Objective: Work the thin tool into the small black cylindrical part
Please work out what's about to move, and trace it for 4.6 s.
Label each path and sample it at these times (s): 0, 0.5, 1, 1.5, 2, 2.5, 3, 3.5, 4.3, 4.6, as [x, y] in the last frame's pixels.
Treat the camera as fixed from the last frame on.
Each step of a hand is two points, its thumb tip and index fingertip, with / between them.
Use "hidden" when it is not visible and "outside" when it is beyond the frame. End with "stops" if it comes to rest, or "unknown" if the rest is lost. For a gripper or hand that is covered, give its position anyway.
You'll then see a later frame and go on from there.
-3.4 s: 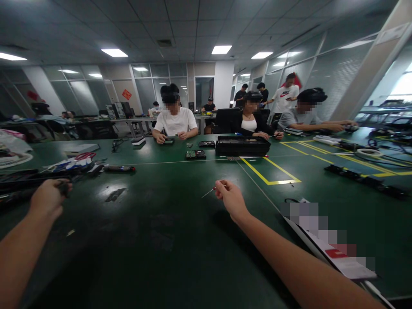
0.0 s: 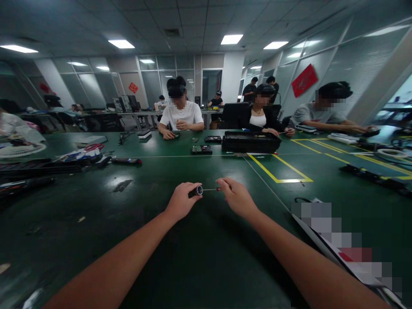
thin screwdriver with red handle: [217, 190] [218, 190] [216, 188] [217, 190] [217, 190] [217, 189] [217, 188] [224, 186] [226, 179] [227, 179]
small round dark insert: hidden hidden hidden hidden hidden hidden hidden [208, 195] [205, 191] [197, 193]
left hand: [200, 196]/[202, 185] [201, 197]/[203, 186] [200, 197]/[202, 186] [200, 198]/[203, 187] [200, 197]/[202, 186] [200, 196]/[202, 185] [200, 197]/[202, 186] [201, 196]/[204, 186] [202, 188]/[198, 189] [205, 193]/[202, 191]
right hand: [220, 182]/[215, 184] [221, 181]/[216, 181] [220, 184]/[215, 179] [222, 182]/[217, 184] [221, 182]/[216, 185] [221, 181]/[217, 186] [220, 183]/[219, 182] [230, 177]/[228, 183] [233, 172]/[229, 176] [233, 172]/[229, 176]

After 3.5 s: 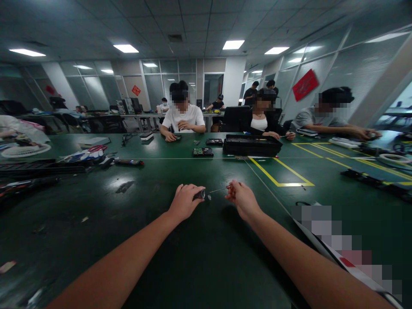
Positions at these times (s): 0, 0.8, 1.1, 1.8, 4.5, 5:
thin screwdriver with red handle: [225, 189] [228, 181] [228, 181] [227, 181] [224, 184] [224, 184]
small black cylinder with silver rim: [200, 195] [195, 189] [201, 191] [186, 184] hidden hidden
small round dark insert: [209, 197] [206, 193] [198, 195] [180, 198] hidden hidden
left hand: [202, 198]/[205, 188] [204, 190]/[200, 191] [206, 195]/[203, 193] [192, 177]/[193, 180] unknown

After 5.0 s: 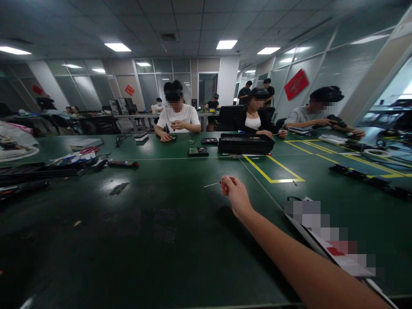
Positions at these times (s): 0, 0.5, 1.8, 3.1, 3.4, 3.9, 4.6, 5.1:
thin screwdriver with red handle: [219, 183] [216, 187] [211, 186] [210, 191] [212, 192] [212, 191] [215, 185] [213, 188]
small black cylinder with silver rim: hidden [141, 183] [192, 193] stops
right hand: [223, 175]/[221, 179] [221, 176]/[219, 182] [216, 181]/[213, 183] [213, 187]/[209, 182] [214, 184]/[209, 184] [216, 184]/[211, 182] [221, 177]/[219, 182] [215, 180]/[220, 195]

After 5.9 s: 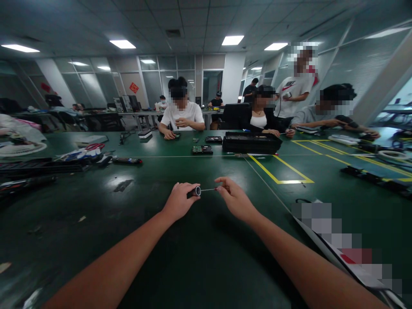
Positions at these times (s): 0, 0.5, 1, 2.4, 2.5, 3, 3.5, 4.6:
thin screwdriver with red handle: [215, 189] [215, 190] [216, 186] [222, 179] [222, 180] stops
small black cylinder with silver rim: [195, 192] [195, 193] [194, 190] [187, 182] [186, 183] [197, 202] [195, 196] [81, 187]
left hand: [198, 197]/[201, 186] [199, 198]/[202, 187] [199, 195]/[201, 184] [191, 186]/[191, 177] [192, 185]/[191, 178] [202, 204]/[206, 199] [200, 197]/[203, 194] [80, 182]/[79, 177]
right hand: [219, 186]/[214, 182] [219, 185]/[215, 181] [222, 180]/[220, 184] [226, 178]/[225, 177] [225, 178]/[224, 176] [223, 180]/[222, 178] stops

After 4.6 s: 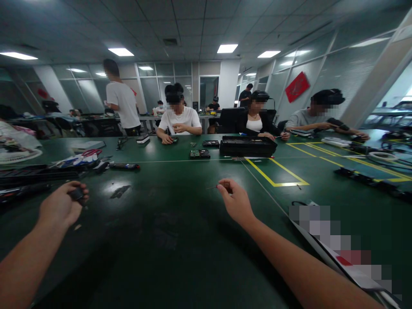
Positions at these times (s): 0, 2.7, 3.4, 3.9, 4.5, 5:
thin screwdriver with red handle: [217, 186] [216, 187] [216, 187] [217, 193] [213, 191] [212, 194]
small black cylinder with silver rim: hidden hidden [37, 205] [173, 186] [192, 199] [192, 200]
right hand: [219, 186]/[218, 184] [219, 186]/[217, 184] [218, 186]/[216, 183] [218, 185]/[218, 191] [218, 186]/[215, 187] [214, 188]/[220, 199]

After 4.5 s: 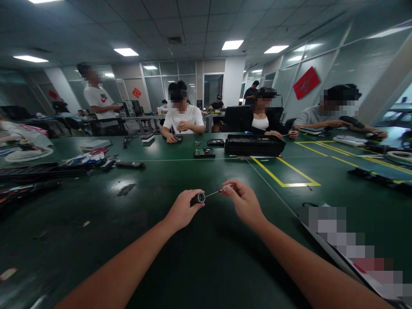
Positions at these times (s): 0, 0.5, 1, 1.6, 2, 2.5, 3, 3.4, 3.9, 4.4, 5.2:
right hand: [225, 186]/[222, 186] [221, 187]/[227, 199] [226, 184]/[220, 190] [221, 191]/[217, 183] [221, 190]/[220, 184] [224, 189]/[222, 189] [223, 187]/[222, 186] [231, 180]/[229, 184] [227, 182]/[225, 186] [223, 184]/[229, 201] [222, 191]/[218, 186]

